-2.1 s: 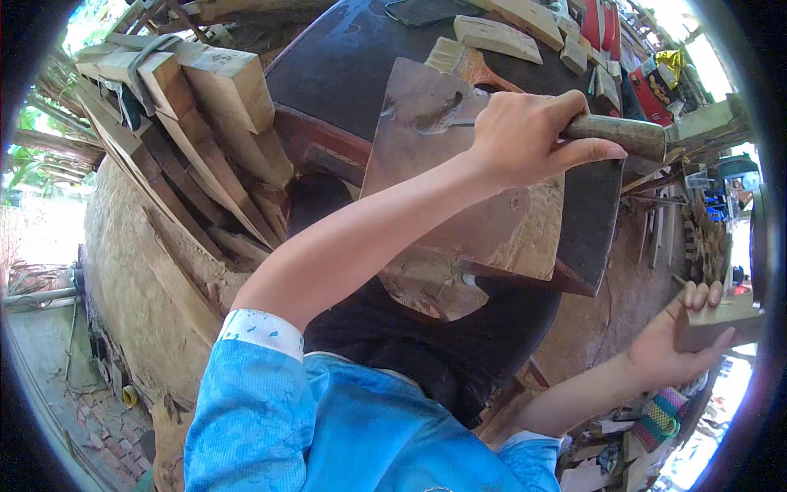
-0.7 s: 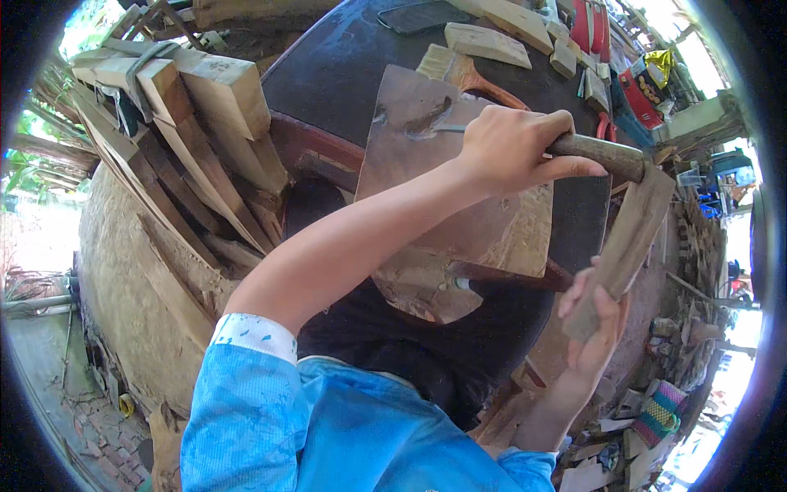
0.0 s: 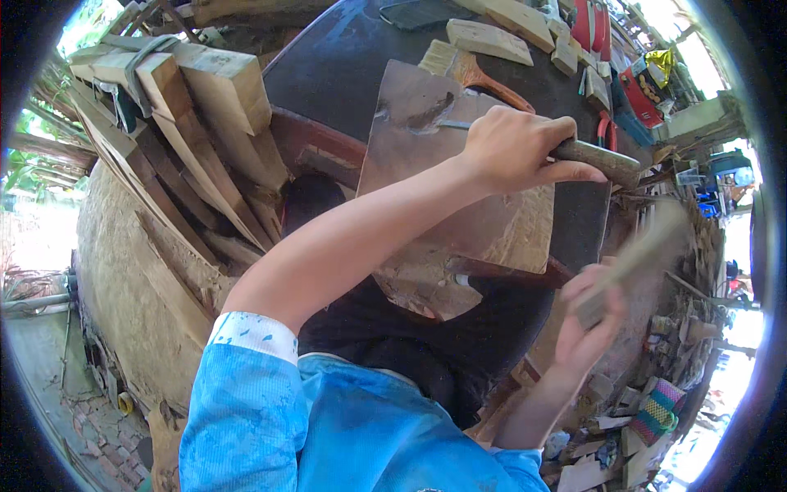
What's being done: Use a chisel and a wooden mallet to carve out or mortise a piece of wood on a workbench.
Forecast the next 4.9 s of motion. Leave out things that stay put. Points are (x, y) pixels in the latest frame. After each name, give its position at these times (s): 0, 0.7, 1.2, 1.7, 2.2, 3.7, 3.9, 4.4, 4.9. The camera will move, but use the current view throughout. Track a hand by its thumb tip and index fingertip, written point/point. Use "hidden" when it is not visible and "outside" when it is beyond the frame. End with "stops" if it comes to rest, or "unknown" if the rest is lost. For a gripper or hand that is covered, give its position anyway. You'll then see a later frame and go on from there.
wood-handled chisel: (542, 144) (538, 145) (536, 142) (531, 141) (525, 136) (539, 135) (543, 132) (540, 133) (534, 132)
wooden block mallet: (631, 261) (619, 251) (650, 264) (616, 240) (610, 253) (615, 249) (675, 290) (635, 254) (634, 258)
left hand: (593, 190)/(549, 143) (591, 189)/(546, 147) (594, 185)/(546, 149) (588, 177)/(543, 144) (584, 165)/(535, 141) (600, 166)/(540, 140) (603, 166)/(543, 139) (596, 168)/(542, 141) (593, 169)/(537, 141)
right hand: (616, 284)/(608, 254) (603, 279)/(597, 251) (633, 274)/(617, 248) (622, 272)/(606, 246) (608, 278)/(589, 255) (631, 292)/(632, 258) (656, 312)/(654, 272) (612, 283)/(609, 254) (618, 281)/(607, 254)

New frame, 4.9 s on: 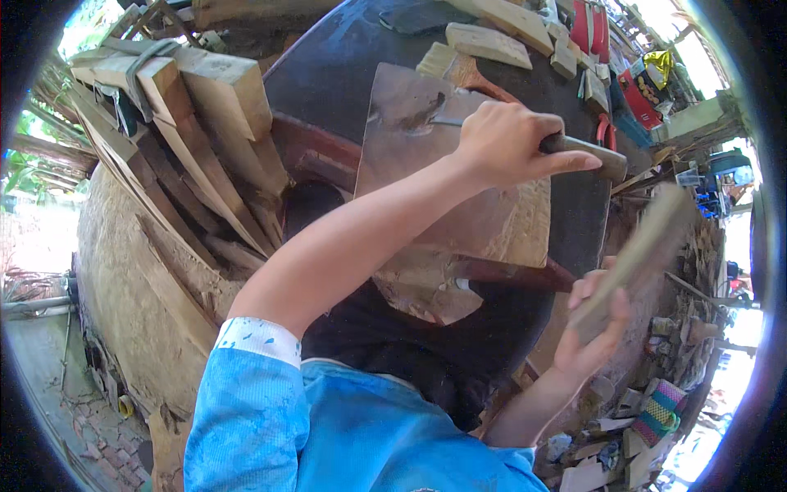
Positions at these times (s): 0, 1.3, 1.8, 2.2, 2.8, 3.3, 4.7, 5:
wood-handled chisel: (532, 139) (529, 135) (525, 134) (522, 133) (529, 140) (533, 136) (493, 112) (497, 120)
wooden block mallet: (632, 262) (631, 271) (627, 248) (602, 234) (594, 260) (599, 260) (566, 219) (568, 223)
left hand: (590, 175)/(536, 147) (587, 169)/(533, 141) (584, 167)/(530, 143) (582, 161)/(527, 140) (581, 181)/(539, 147) (588, 171)/(538, 145) (521, 120)/(506, 116) (525, 143)/(507, 125)
right hand: (616, 285)/(605, 258) (619, 279)/(605, 251) (620, 261)/(600, 237) (601, 253)/(584, 232) (592, 279)/(572, 259) (592, 281)/(575, 258) (538, 253)/(541, 218) (541, 258)/(548, 225)

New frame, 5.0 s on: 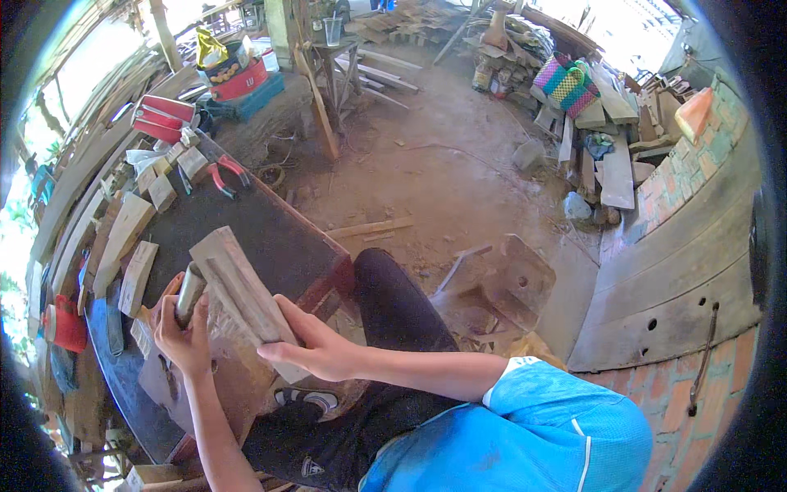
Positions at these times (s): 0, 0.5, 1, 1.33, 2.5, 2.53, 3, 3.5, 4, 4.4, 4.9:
wood-handled chisel: (180, 320) (180, 330) (194, 307) (181, 308) (176, 312) (174, 311) (177, 309) (178, 307) (187, 307) (170, 314) (161, 321)
wooden block mallet: (247, 301) (244, 312) (268, 285) (265, 286) (245, 262) (249, 250) (252, 247) (279, 228) (244, 278) (251, 273) (223, 252)
left hand: (200, 297)/(186, 307) (204, 306)/(182, 290) (225, 286)/(199, 294) (206, 280)/(187, 296) (199, 281)/(181, 297) (198, 282)/(180, 298) (198, 278)/(183, 299) (200, 273)/(187, 299) (213, 273)/(200, 296) (187, 277)/(182, 299) (167, 287)/(172, 307)
right hand: (263, 351)/(253, 315) (267, 360)/(258, 316) (283, 325)/(268, 303) (279, 323)/(269, 301) (266, 282)/(263, 261) (270, 287)/(270, 266) (277, 273)/(273, 257) (266, 261)/(259, 254) (253, 298)/(252, 290) (258, 290)/(254, 286) (237, 299)/(227, 264)

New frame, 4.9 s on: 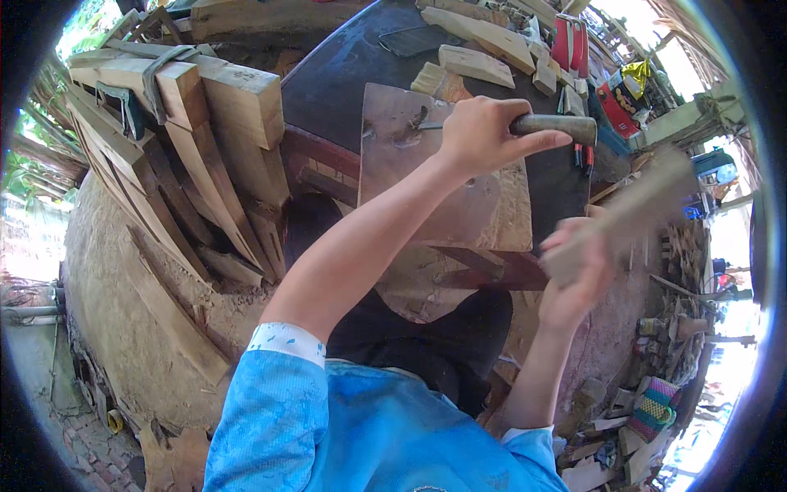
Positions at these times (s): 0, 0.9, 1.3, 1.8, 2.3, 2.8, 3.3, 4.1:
wood-handled chisel: (508, 124) (492, 138) (498, 140) (496, 160) stops
wooden block mallet: (619, 218) (562, 230) (550, 244) (521, 258) (477, 289) (575, 219) (568, 213) (571, 213)
left hand: (561, 143)/(510, 132) (547, 161)/(497, 144) (539, 162)/(511, 142) (503, 160)/(495, 137) (395, 119)/(386, 108) (405, 118)/(394, 115) (621, 322)/(628, 274) unknown
right hand: (593, 236)/(591, 207) (550, 246)/(540, 237) (536, 265)/(533, 248) (505, 283)/(510, 260) (459, 317)/(474, 297) (554, 243)/(563, 231) (560, 231)/(560, 215) (561, 232)/(561, 216)

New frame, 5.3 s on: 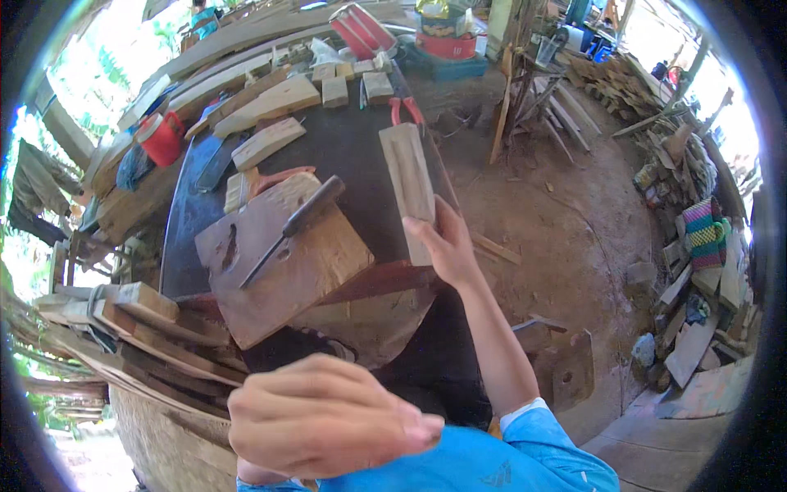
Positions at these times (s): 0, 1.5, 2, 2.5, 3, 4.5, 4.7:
wooden block mallet: (411, 191) (416, 192) (414, 192) (416, 192) (422, 194) (430, 191) (429, 192)
left hand: (410, 447)/(413, 423) outside outside outside outside (300, 346)/(317, 333) (235, 283)/(235, 273)
right hand: (413, 220)/(415, 206) (414, 222)/(417, 207) (413, 223)/(417, 209) (416, 221)/(417, 208) (418, 220)/(420, 209) (427, 217)/(424, 201) (427, 215)/(427, 196)

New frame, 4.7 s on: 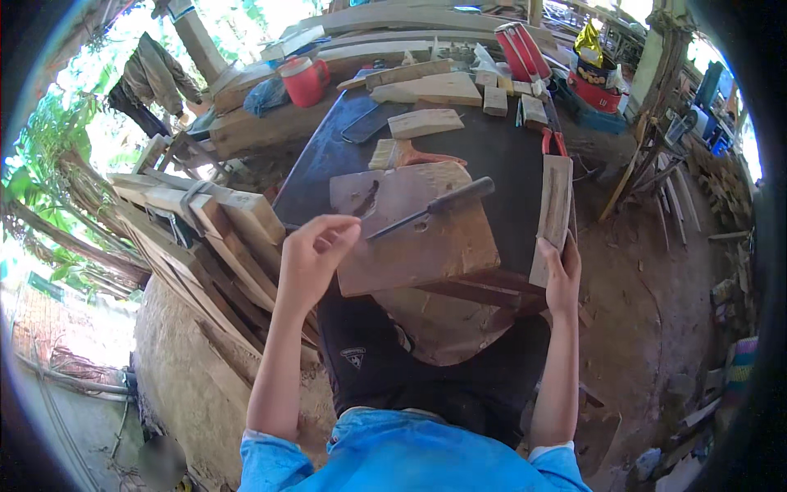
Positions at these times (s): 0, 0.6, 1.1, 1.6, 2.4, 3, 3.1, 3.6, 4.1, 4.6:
left hand: (354, 233)/(355, 225) (352, 191)/(345, 190) (402, 187)/(398, 188) (480, 258)/(481, 235) outside unknown

